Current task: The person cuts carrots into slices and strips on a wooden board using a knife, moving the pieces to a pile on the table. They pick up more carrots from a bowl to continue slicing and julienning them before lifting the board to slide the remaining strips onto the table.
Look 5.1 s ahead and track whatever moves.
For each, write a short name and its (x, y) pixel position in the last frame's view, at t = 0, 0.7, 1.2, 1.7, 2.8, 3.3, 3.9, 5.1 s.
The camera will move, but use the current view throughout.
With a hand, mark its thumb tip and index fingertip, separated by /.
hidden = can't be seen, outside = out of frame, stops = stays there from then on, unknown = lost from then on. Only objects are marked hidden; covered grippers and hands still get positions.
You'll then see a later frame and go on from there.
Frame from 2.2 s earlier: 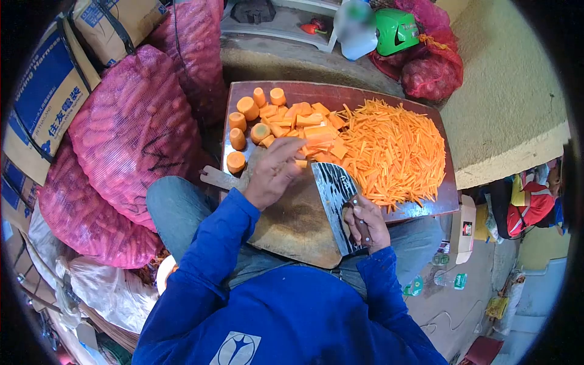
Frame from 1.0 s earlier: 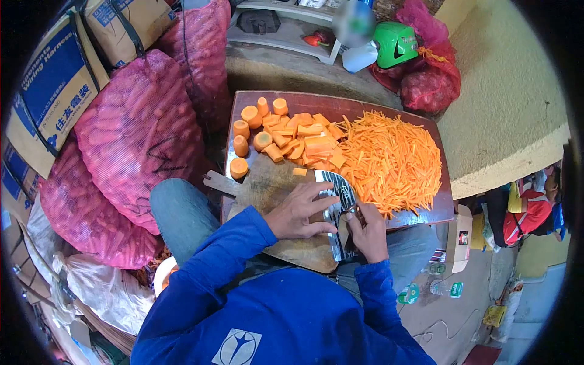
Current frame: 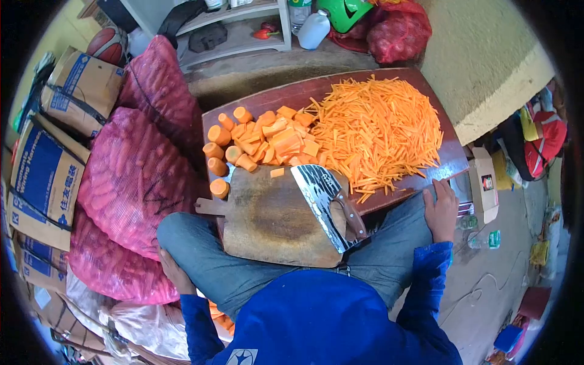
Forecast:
cleaver with wooden handle: (326, 203) (326, 203) (326, 203) (326, 203) (319, 203) (331, 192) (335, 141) (320, 158)
thick carrot chunk: hidden hidden hidden (298, 201) (304, 218) (304, 218) (304, 218) (298, 219)
left hand: (161, 252)/(161, 241) (198, 284)/(212, 273) (213, 290)/(228, 282) (210, 293)/(225, 284) (230, 220)/(217, 203) (224, 198)/(214, 180) (224, 196)/(218, 180) (222, 224)/(223, 201)
right hand: (427, 192)/(437, 180) (328, 161)/(332, 151) (313, 146)/(322, 146) (303, 209)/(312, 206) (340, 222)/(343, 197) (356, 209)/(357, 179) (361, 149)/(369, 126) (305, 226)/(294, 209)

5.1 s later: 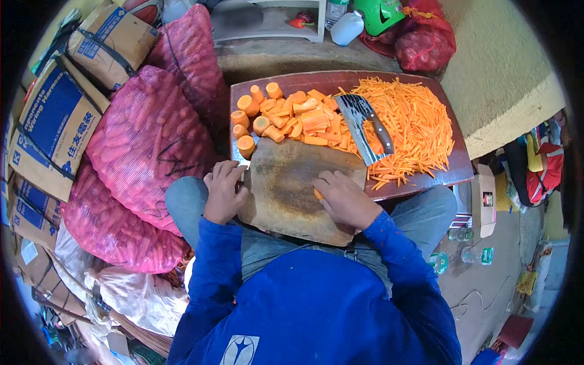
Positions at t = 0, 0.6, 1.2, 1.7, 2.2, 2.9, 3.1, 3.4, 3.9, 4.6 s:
wooden cutting board: (299, 191) (297, 199) (299, 198) (298, 199) (292, 201) (307, 142) (306, 140) (300, 184) (300, 202) (296, 190)
thick carrot chunk: (318, 193) (322, 205) (327, 191) hidden hidden hidden hidden hidden hidden hidden
left hand: (240, 190)/(246, 166) (233, 204)/(241, 189) (235, 206)/(240, 190) (229, 211)/(235, 191) (214, 206)/(223, 186) (217, 136)/(232, 130) (216, 136)/(232, 132) (224, 170)/(232, 173) (239, 178)/(239, 177) (226, 178)/(222, 156)
right hand: (323, 201)/(315, 184) (332, 209)/(322, 193) (328, 198)/(327, 184) (363, 184)/(366, 172) (350, 205)/(353, 183) (368, 173)/(374, 153) (369, 171)/(373, 154) (365, 187)/(363, 174) (350, 193)/(359, 167) (345, 224)/(363, 187)

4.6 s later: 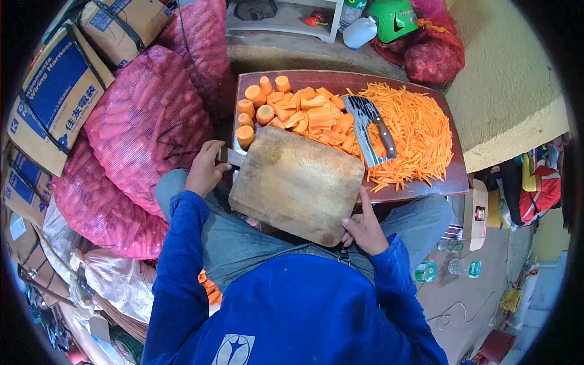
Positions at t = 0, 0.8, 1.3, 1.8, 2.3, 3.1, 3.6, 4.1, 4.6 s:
cleaver with wooden handle: (369, 128) (369, 128) (368, 127) (373, 128) (372, 161) (357, 191) (320, 192) (320, 194) (308, 185)
left hand: (226, 167)/(224, 143) (230, 162)/(232, 137) (310, 133)/(310, 114) (321, 123)/(325, 107) (319, 120)/(321, 104) (299, 195)/(308, 188) (293, 202)/(303, 187) (296, 200)/(301, 189) (297, 198)/(301, 186)
right hand: (343, 223)/(363, 188) (372, 199)/(376, 179) (377, 139)/(388, 121) (384, 136)/(383, 120) (387, 183)/(391, 160) (362, 222)/(360, 204) (332, 224)/(333, 200) (331, 229)/(334, 206) (323, 222)/(325, 203)

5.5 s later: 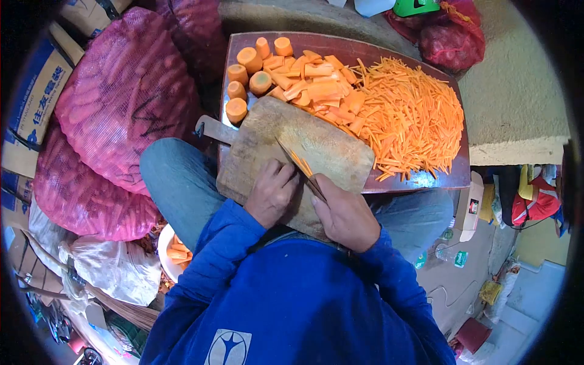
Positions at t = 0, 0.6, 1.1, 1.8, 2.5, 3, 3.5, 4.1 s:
cleaver with wooden handle: (303, 172) (302, 178) (300, 178) (314, 184) (364, 171) (362, 171) (346, 182) (326, 192)
left hand: (294, 188)/(297, 175) (292, 190)/(296, 178) (292, 188)/(293, 179) (288, 183)/(287, 178) (324, 107)/(330, 94) (316, 99)/(320, 87) (295, 195)/(309, 180) (301, 193)/(311, 174)
right hand: (317, 205)/(317, 184) (319, 210)/(318, 191) (317, 206)/(315, 185) (333, 220)/(332, 201) (365, 199)/(371, 182) (363, 201)/(369, 181) (353, 211)/(356, 193) (335, 231)/(342, 207)

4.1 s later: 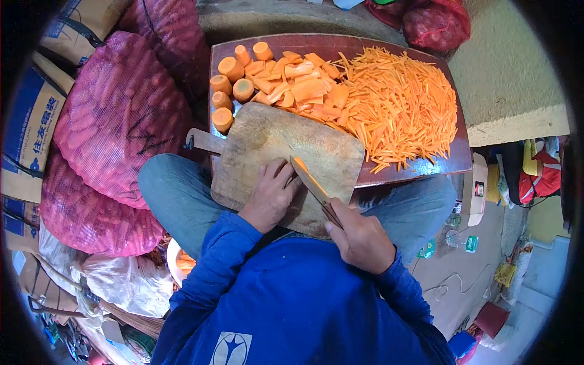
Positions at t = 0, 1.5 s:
cleaver with wooden handle: (315, 190) (296, 173)
right hand: (328, 229)/(333, 203) (309, 207)/(312, 185)

